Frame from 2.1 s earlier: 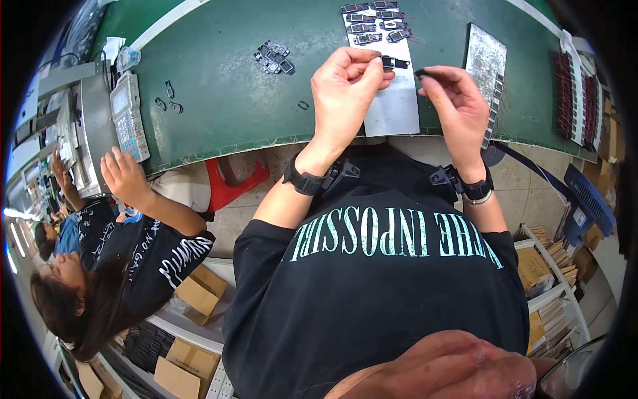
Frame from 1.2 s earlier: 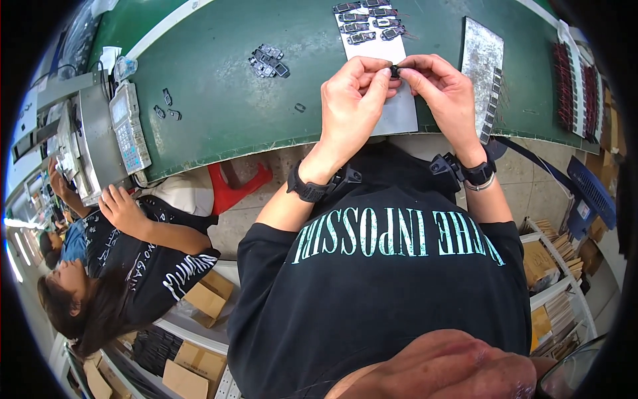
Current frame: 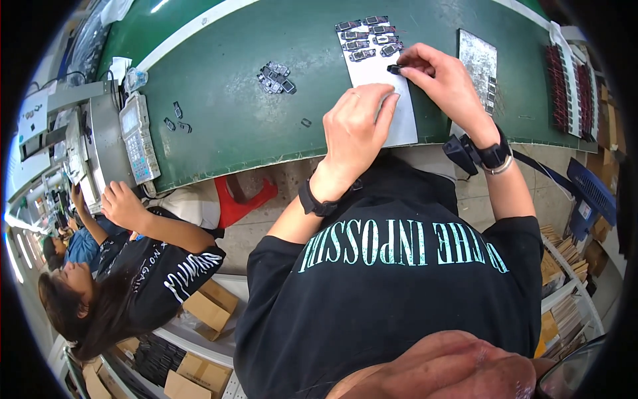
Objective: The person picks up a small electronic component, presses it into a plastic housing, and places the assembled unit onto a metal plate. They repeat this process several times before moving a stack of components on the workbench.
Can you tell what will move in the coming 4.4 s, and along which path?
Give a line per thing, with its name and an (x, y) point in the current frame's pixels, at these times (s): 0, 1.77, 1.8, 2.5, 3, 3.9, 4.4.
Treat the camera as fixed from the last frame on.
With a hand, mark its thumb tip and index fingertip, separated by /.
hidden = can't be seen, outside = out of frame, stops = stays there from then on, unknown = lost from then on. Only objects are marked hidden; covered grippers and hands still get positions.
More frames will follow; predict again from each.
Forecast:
black plastic housing: (287, 86) (335, 94) (334, 95) (372, 82) (376, 90) (394, 73) (413, 71)
small black wired component: (492, 81) (511, 76) (503, 76) (376, 82) (378, 90) (394, 73) (411, 70)
left hand: (389, 98)/(384, 91) (330, 112)/(323, 102) (329, 113)/(321, 103) (364, 89)/(364, 76) (366, 93)/(371, 83) (384, 109)/(379, 103) (288, 77)/(288, 69)
right hand: (404, 72)/(401, 62) (508, 85)/(507, 74) (500, 84)/(499, 72) (388, 86)/(381, 75) (386, 90)/(379, 82) (407, 73)/(403, 64) (500, 88)/(499, 76)

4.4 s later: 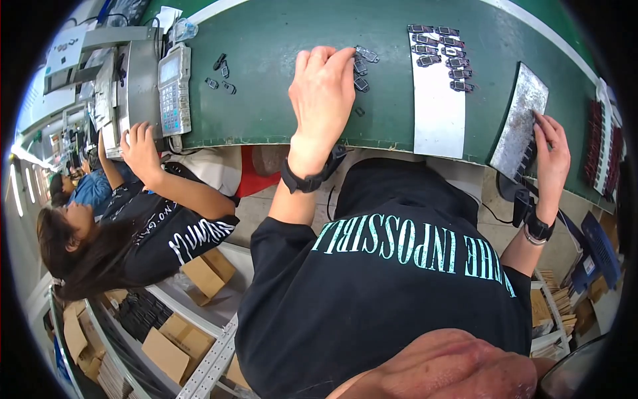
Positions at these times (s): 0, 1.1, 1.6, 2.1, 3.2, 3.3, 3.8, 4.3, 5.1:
black plastic housing: (361, 85) (397, 88) (411, 97) (440, 107) (445, 116) (446, 117) (438, 97) (431, 99) (449, 109)
small black wired component: hidden (555, 132) (493, 131) (443, 108) (446, 116) (447, 117) (439, 98) (433, 99) (450, 109)
left hand: (348, 61)/(350, 53) (393, 94)/(387, 84) (399, 103)/(394, 94) (427, 111)/(428, 96) (435, 110)/(443, 107) (436, 111)/(443, 107) (430, 95)/(433, 92) (425, 101)/(426, 98) (437, 103)/(434, 101)
right hand: (540, 125)/(541, 113) (552, 134)/(554, 125) (498, 133)/(496, 122) (449, 112)/(446, 102) (451, 117)/(448, 101) (451, 118)/(448, 102) (447, 105)/(444, 91) (437, 104)/(433, 92) (457, 115)/(454, 108)

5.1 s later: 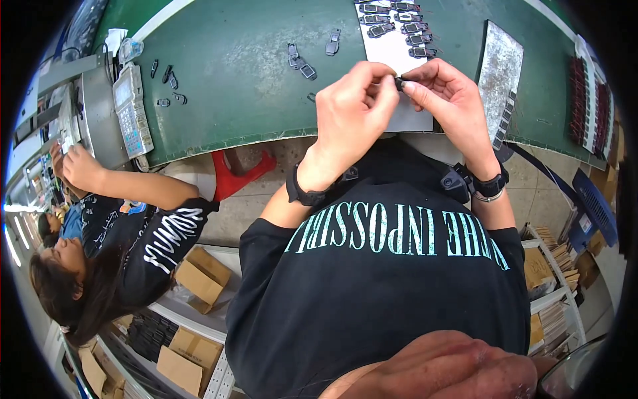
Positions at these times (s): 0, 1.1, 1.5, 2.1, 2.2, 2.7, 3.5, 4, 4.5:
black plastic housing: (399, 84) (390, 36) stops
black plastic housing: (333, 42) (348, 47) (357, 71) (376, 70) (392, 74) (397, 84) (400, 89) (399, 89) (427, 96)
small black wired component: (400, 84) (388, 36) stops
small black wired component: (511, 96) (513, 104) (518, 105) (422, 83) (410, 85) (402, 87) (403, 91) (402, 91) (428, 97)
left hand: (384, 80)/(381, 78) (350, 62)/(344, 55) (352, 83)/(348, 72) (372, 86)/(367, 66) (386, 89)/(380, 69) (391, 93)/(392, 77) (392, 97)/(395, 79) (391, 92)/(393, 83) (397, 102)/(395, 94)
right hand: (409, 89)/(405, 82) (515, 110)/(515, 101) (511, 108)/(514, 99) (439, 91)/(429, 76) (423, 87)/(413, 76) (413, 83)/(407, 73) (412, 91)/(409, 79) (407, 93)/(403, 79) (436, 98)/(434, 87)

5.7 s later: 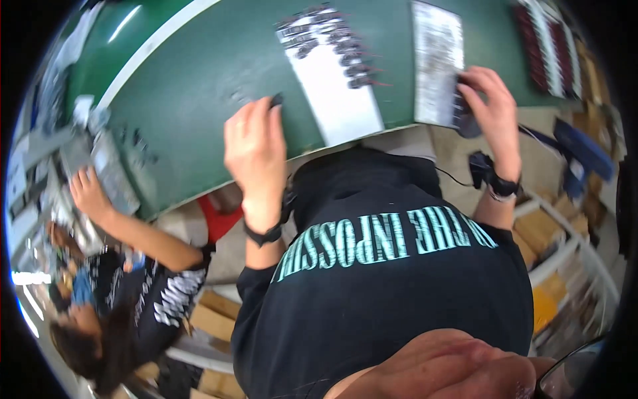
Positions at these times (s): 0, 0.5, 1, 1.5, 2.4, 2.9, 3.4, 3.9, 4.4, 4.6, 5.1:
black plastic housing: (276, 101) (282, 99) (283, 91) (307, 87) (304, 60) (305, 55) (299, 56) stops
black plastic housing: (240, 98) (240, 98) (240, 98) (240, 98) (240, 98) (240, 98) (241, 93) (283, 80) (338, 69) (333, 71) (332, 79)
small black wired component: (462, 79) (487, 58) (325, 94) (306, 87) (305, 60) (305, 55) (296, 56) stops
small black wired component: (472, 121) (472, 121) (472, 121) (472, 121) (472, 121) (472, 121) (457, 84) (443, 63) (337, 75) (329, 73) (328, 79)
left hand: (277, 112)/(270, 102) (273, 105)/(267, 96) (285, 106)/(275, 88) (301, 91)/(306, 78) (298, 65)/(291, 65) (303, 67)/(293, 60) (229, 100)/(229, 93) (250, 101)/(251, 93) (321, 75)/(322, 55) (322, 79)/(327, 61) (322, 83)/(327, 71)
right hand: (468, 88)/(469, 77) (486, 66)/(483, 55) (346, 90)/(336, 80) (326, 79)/(320, 73) (455, 70)/(450, 50) (466, 86)/(463, 74) (462, 86)/(463, 79) (448, 68)/(440, 54) (355, 81)/(348, 66) (352, 77)/(347, 66) (346, 81)/(340, 72)

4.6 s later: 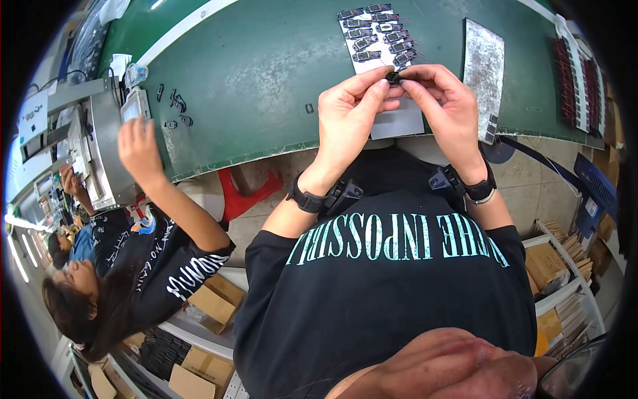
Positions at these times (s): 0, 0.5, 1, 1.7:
left hand: (383, 82)/(388, 66) (382, 86)/(386, 75) (379, 84)/(385, 77) (381, 91)/(382, 83)
right hand: (409, 85)/(405, 74) (403, 88)/(398, 78) (402, 88)/(399, 79) (397, 92)/(394, 74)

